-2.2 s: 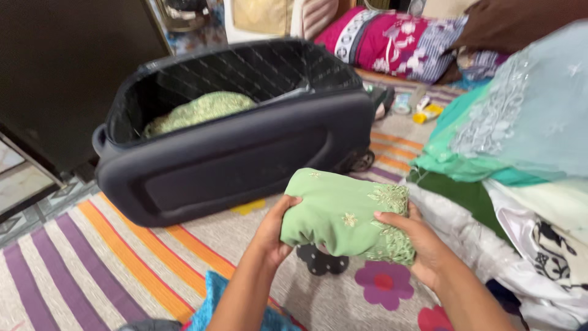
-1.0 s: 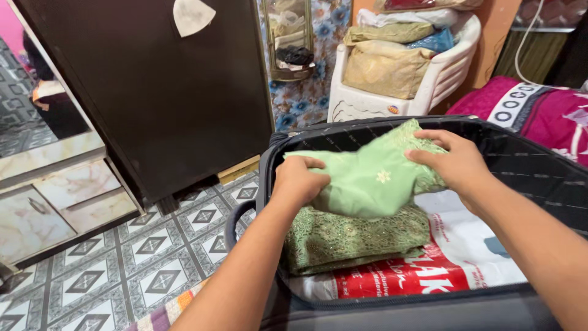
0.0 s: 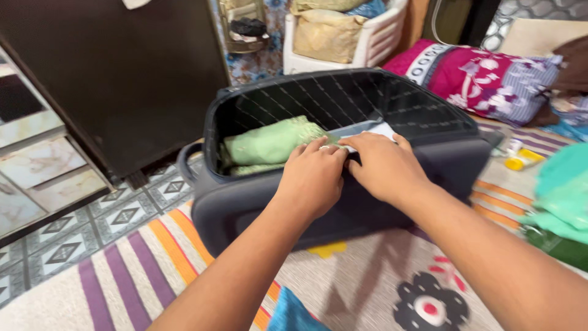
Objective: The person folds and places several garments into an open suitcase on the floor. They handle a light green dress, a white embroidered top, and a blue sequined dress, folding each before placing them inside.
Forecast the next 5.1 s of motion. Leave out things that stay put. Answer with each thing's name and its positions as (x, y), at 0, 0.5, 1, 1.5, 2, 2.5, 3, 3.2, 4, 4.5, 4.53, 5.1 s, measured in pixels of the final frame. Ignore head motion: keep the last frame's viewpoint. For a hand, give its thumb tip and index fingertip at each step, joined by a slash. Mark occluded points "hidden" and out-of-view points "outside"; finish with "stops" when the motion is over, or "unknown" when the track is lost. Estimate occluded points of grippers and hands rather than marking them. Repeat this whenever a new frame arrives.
blue floral pillow: (294, 314) (294, 314) outside outside stops
left hand: (336, 177)/(342, 155) outside/(380, 303) outside (481, 314)/(475, 305) (455, 312)/(463, 296) (524, 280)/(532, 255) (487, 306)/(497, 275) (500, 309)/(508, 279) outside outside outside (517, 194)/(531, 200)
right hand: (351, 164)/(344, 141) (434, 327)/(424, 286) outside outside outside outside outside outside outside outside outside outside

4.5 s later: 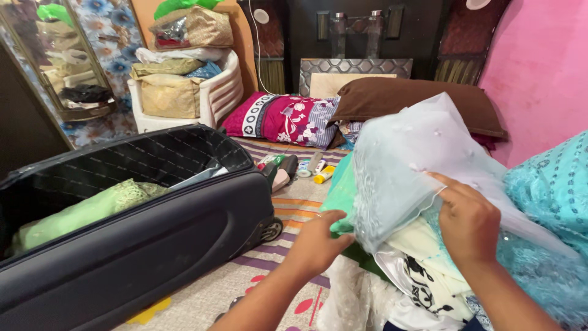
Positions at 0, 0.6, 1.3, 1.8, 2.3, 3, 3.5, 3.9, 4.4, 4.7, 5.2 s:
pale blue-white sheer embroidered garment: (423, 170) (383, 206) (273, 237) (293, 267) (271, 292) (286, 320) (288, 277) (280, 249) (269, 260) (291, 238) (344, 93)
left hand: (353, 238)/(343, 218) (235, 215)/(249, 216) (181, 266)/(171, 257) (227, 255)/(245, 230) (167, 208)/(227, 221) (250, 251)/(254, 249) (251, 173)/(255, 168) (197, 154)/(193, 123) (179, 168)/(145, 143) (197, 183)/(229, 168) (246, 10)/outside
right hand: (451, 198)/(430, 181) (247, 294)/(220, 271) (379, 197)/(356, 172) (303, 260)/(296, 223) outside (253, 292)/(243, 269) (277, 318)/(263, 297) (310, 252)/(308, 226) (337, 302)/(324, 266) (366, 159)/(354, 154) outside

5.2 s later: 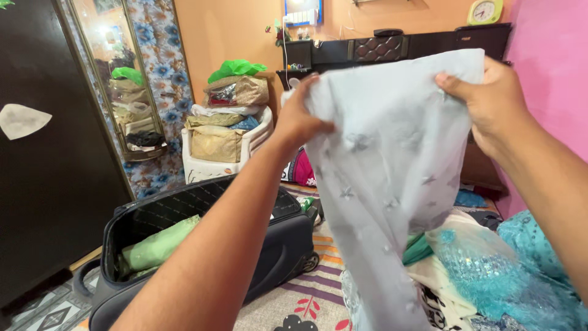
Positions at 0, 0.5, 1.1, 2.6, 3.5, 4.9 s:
pale blue-white sheer embroidered garment: (386, 170) (331, 197) (370, 226) (318, 195) (343, 238) (328, 247)
left hand: (336, 127)/(320, 73) (287, 107)/(280, 78) (311, 169)/(314, 142) (306, 105)/(281, 61) (283, 139)/(275, 120) (325, 173)/(319, 161)
right hand: (436, 77)/(442, 60) (386, 118)/(426, 66) (427, 123)/(427, 102) (385, 106)/(401, 87) (424, 154)/(412, 148) (346, 132)/(341, 121)

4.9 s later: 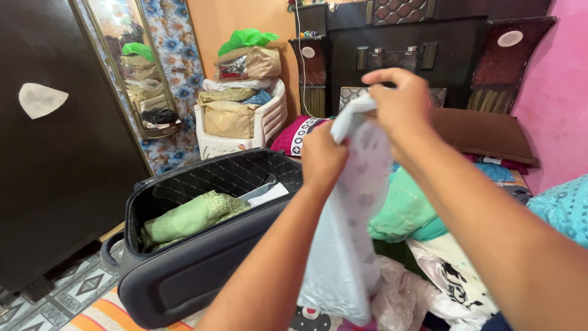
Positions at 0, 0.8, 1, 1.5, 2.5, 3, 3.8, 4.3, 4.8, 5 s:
pale blue-white sheer embroidered garment: (349, 216) (380, 241) (354, 228) (356, 252) (353, 240) (361, 238) (361, 240) (345, 258) (347, 254) (351, 265)
left hand: (345, 139)/(338, 126) (325, 157)/(330, 154) (322, 152)/(335, 148) (288, 179)/(285, 185) (309, 201)/(315, 152) (296, 201)/(297, 189) (301, 229)/(306, 231) (279, 219)/(286, 221) (274, 214)/(282, 220) (287, 225)/(295, 231)
right hand: (369, 90)/(363, 78) (392, 157)/(401, 154) (386, 185)/(383, 192) (409, 167)/(411, 158) (406, 231)/(390, 187) (419, 189)/(416, 176) (449, 168)/(416, 174) (394, 215)/(381, 225) (393, 202)/(381, 210) (383, 238)/(378, 228)

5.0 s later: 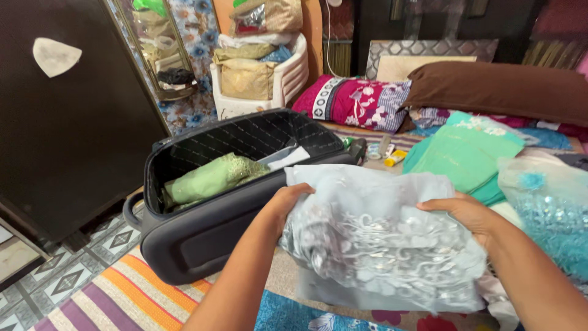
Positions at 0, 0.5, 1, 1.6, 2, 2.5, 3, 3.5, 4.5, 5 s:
pale blue-white sheer embroidered garment: (381, 234) (382, 258) (366, 268) (377, 275) (372, 277) (371, 280) (373, 282) (377, 277) (254, 136) (279, 138)
left hand: (312, 190)/(320, 197) (327, 215)/(324, 214) (325, 279)/(311, 278) (326, 270)/(331, 268) (334, 292)/(330, 277) (367, 295)/(359, 257) (347, 282)/(300, 261) (349, 255)/(330, 224) (236, 127)/(253, 122) (258, 150)/(239, 144)
right hand: (419, 206)/(413, 196) (420, 222)/(431, 217) (374, 296)/(382, 251) (402, 285)/(391, 272) (383, 289)/(378, 281) (373, 283)/(373, 254) (396, 284)/(438, 260) (412, 263)/(440, 260) (294, 139)/(284, 151) (309, 133)/(309, 123)

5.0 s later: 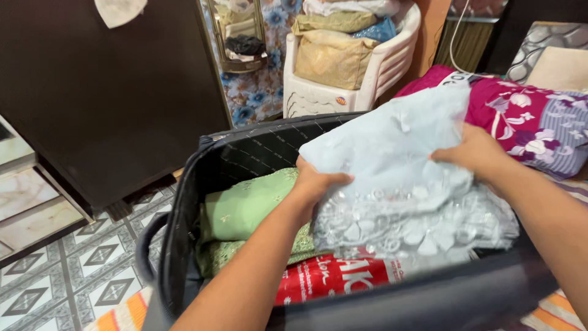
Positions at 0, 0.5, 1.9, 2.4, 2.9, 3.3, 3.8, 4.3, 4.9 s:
pale blue-white sheer embroidered garment: (404, 175) (387, 202) stops
left hand: (351, 178)/(318, 156) (362, 211)/(331, 177) (345, 211)/(345, 175) (417, 261)/(413, 214) outside outside outside outside outside
right hand: (433, 157)/(434, 139) (426, 182)/(427, 146) (412, 211)/(389, 185) (501, 251)/(487, 208) outside outside outside outside outside

